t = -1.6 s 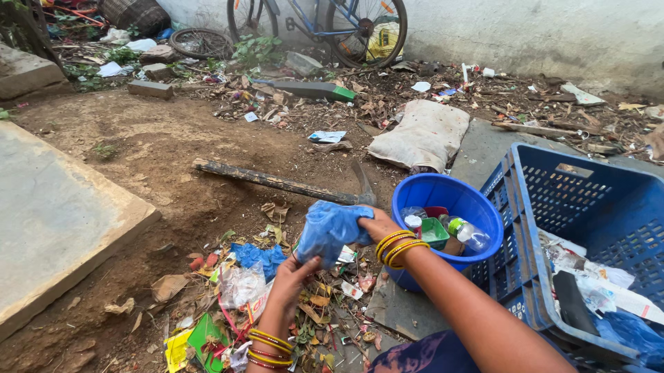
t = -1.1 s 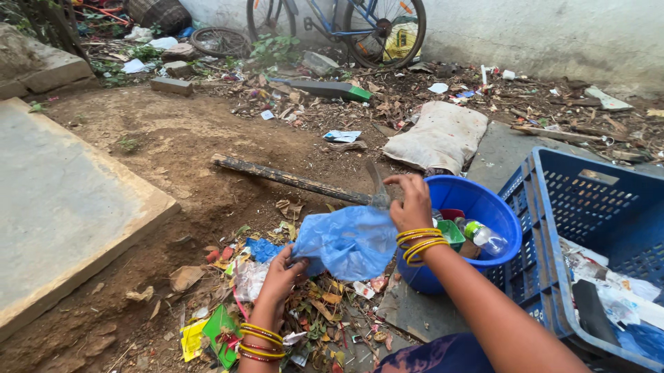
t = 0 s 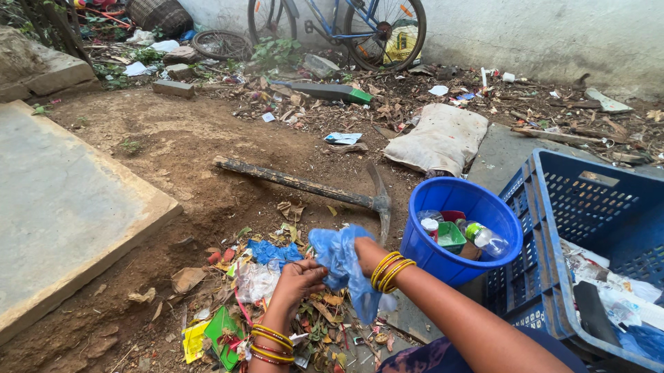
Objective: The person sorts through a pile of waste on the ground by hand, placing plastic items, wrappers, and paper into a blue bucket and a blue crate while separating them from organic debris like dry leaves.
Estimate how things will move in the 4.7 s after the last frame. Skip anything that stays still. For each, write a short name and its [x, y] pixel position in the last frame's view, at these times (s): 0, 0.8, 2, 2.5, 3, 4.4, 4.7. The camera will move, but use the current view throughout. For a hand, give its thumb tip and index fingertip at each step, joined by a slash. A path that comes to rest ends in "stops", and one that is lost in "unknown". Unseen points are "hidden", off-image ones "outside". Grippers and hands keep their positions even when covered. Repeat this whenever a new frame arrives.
light blue plastic bag: [344, 264] [338, 268] [340, 270] [341, 263] [303, 259] [601, 210] [614, 265]
left hand: [324, 270]/[325, 269] [320, 266]/[324, 258] [316, 257]/[318, 252] [306, 258]/[309, 259] [269, 259]/[271, 263] [278, 249]/[274, 244] [276, 264]/[273, 245]
right hand: [339, 267]/[333, 252] [340, 273]/[333, 261] [329, 271]/[328, 262] [335, 265]/[333, 253] [359, 225]/[355, 213] [623, 224]/[634, 227] [557, 241]/[580, 229]

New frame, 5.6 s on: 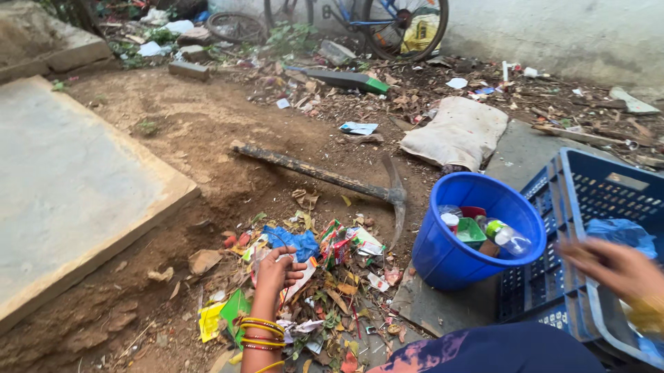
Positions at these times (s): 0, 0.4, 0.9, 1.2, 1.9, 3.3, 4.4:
darker blue plastic bag: [293, 242] [293, 242] [293, 242] [293, 242] [293, 242] [345, 228] [367, 210]
left hand: [288, 258]/[294, 251] [277, 281]/[279, 272] [262, 279]/[248, 280] [262, 280]/[248, 278] [252, 283]/[253, 277] [335, 239]/[333, 237] [339, 235]/[331, 220]
right hand: [555, 252]/[544, 242] [554, 278]/[551, 266] [516, 277]/[517, 260] [350, 247]/[343, 235] [318, 250]/[329, 241] [384, 233]/[384, 216] [388, 210]/[383, 197]

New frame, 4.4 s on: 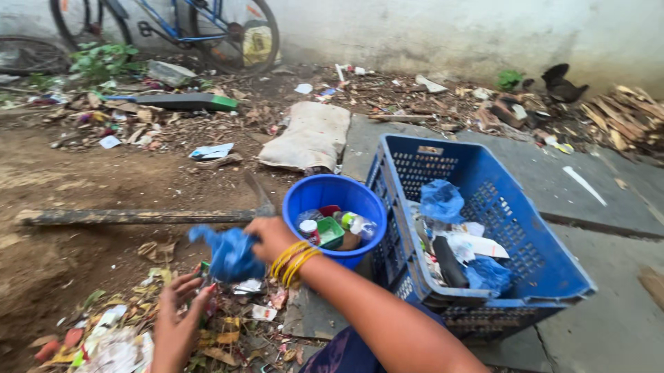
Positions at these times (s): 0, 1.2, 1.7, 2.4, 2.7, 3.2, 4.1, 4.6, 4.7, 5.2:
darker blue plastic bag: [230, 254] [447, 239] stops
white and orange printed wrapper: [163, 363] [163, 363] [163, 363] [158, 356] [155, 353] [157, 350] [171, 289] [318, 156] [381, 148] [441, 242]
left hand: [205, 294]/[193, 278] [133, 330]/[126, 319] [141, 351]/[126, 348] [184, 371]/[166, 356] outside/[166, 358] [178, 370]/[173, 364] [160, 314]/[158, 304] [167, 302]/[166, 291] [173, 295]/[172, 286] [164, 300]/[165, 291]
right hand: [255, 245]/[245, 233] [309, 211]/[308, 199] [268, 295]/[253, 284] [240, 303]/[228, 295] [220, 307]/[196, 299] [204, 316]/[188, 312] [197, 287]/[196, 281] [331, 170]/[337, 165] [388, 159]/[393, 155] [408, 211]/[424, 197]

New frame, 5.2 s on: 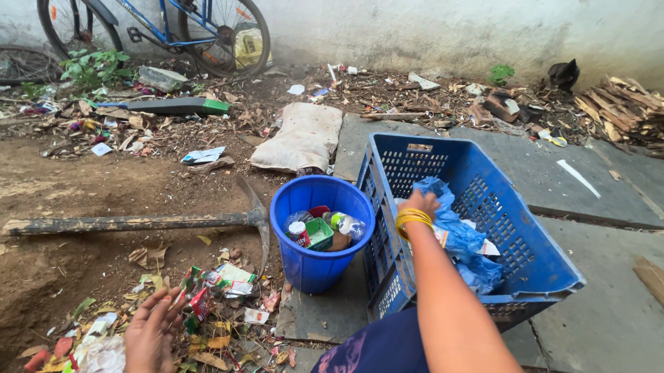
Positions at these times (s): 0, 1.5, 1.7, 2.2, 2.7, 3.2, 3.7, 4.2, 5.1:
white and orange printed wrapper: [437, 234] hidden hidden hidden hidden [423, 247] stops
red plastic ribbon: outside outside outside outside [172, 365] [164, 265] [184, 255] [217, 216] [205, 213]
left hand: [164, 303]/[164, 293] outside outside outside outside outside/[48, 369] [111, 330]/[118, 320] [68, 357]/[74, 352] [166, 304]/[176, 302]
right hand: [404, 205]/[419, 191] [230, 324]/[229, 324] [183, 372]/[164, 369] outside [176, 321]/[165, 315] [173, 257]/[147, 248] [173, 287]/[154, 270] [213, 219]/[208, 225] [174, 242]/[169, 252]

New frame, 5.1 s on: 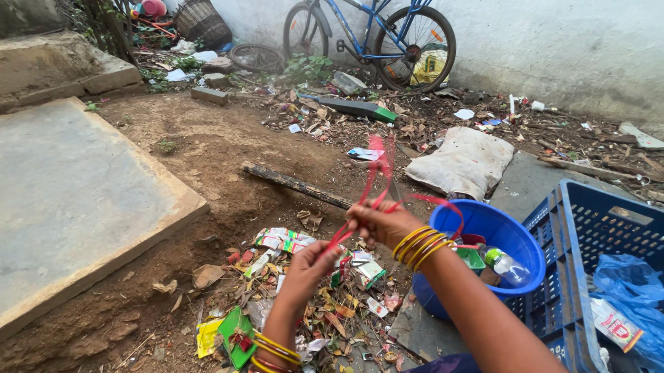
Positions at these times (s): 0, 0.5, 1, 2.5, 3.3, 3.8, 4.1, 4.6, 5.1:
red plastic ribbon: [371, 197] [301, 260] [296, 279] [311, 253] [446, 168] outside [635, 316] stops
left hand: [335, 252]/[340, 255] [242, 242]/[260, 238] [240, 237]/[263, 253] [288, 245]/[316, 229] [324, 229]/[336, 221] [330, 231]/[338, 225] [319, 231]/[327, 226] [274, 231]/[280, 224] [234, 250]/[239, 243]
right hand: [359, 208]/[352, 215] [335, 250]/[330, 252] [329, 258]/[337, 208] [319, 263]/[312, 241] [457, 173]/[460, 156] [627, 250]/[658, 233] [579, 241]/[621, 218] [447, 228]/[455, 197] [388, 264]/[384, 241]

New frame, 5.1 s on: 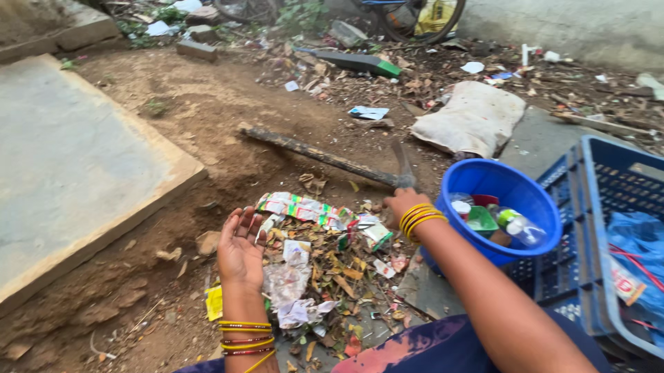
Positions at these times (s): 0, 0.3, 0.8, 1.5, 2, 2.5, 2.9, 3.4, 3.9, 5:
green, red and white sachet strip: [304, 209] [304, 209] [304, 209] [304, 209] [311, 209] hidden hidden hidden hidden [319, 231]
silver foil wrapper: hidden hidden [366, 220] [344, 200] [355, 214] [399, 236] [396, 252] [399, 258] [389, 243] [588, 185]
left hand: [233, 219]/[238, 212] [224, 236]/[231, 224] [245, 238]/[249, 233] [255, 235]/[258, 229] [332, 225]/[324, 199] [378, 244]/[379, 239] [385, 246]/[387, 240] [388, 251]/[381, 246] [363, 227]/[363, 231] [295, 212]/[298, 210]
right hand: [392, 228]/[387, 205] [359, 248]/[355, 228] [370, 216]/[373, 214] [350, 192]/[351, 175] [365, 199]/[346, 192] [417, 228]/[393, 212] [404, 252]/[398, 238] [397, 248]/[391, 239] [396, 231]/[392, 226] [599, 196]/[596, 193]

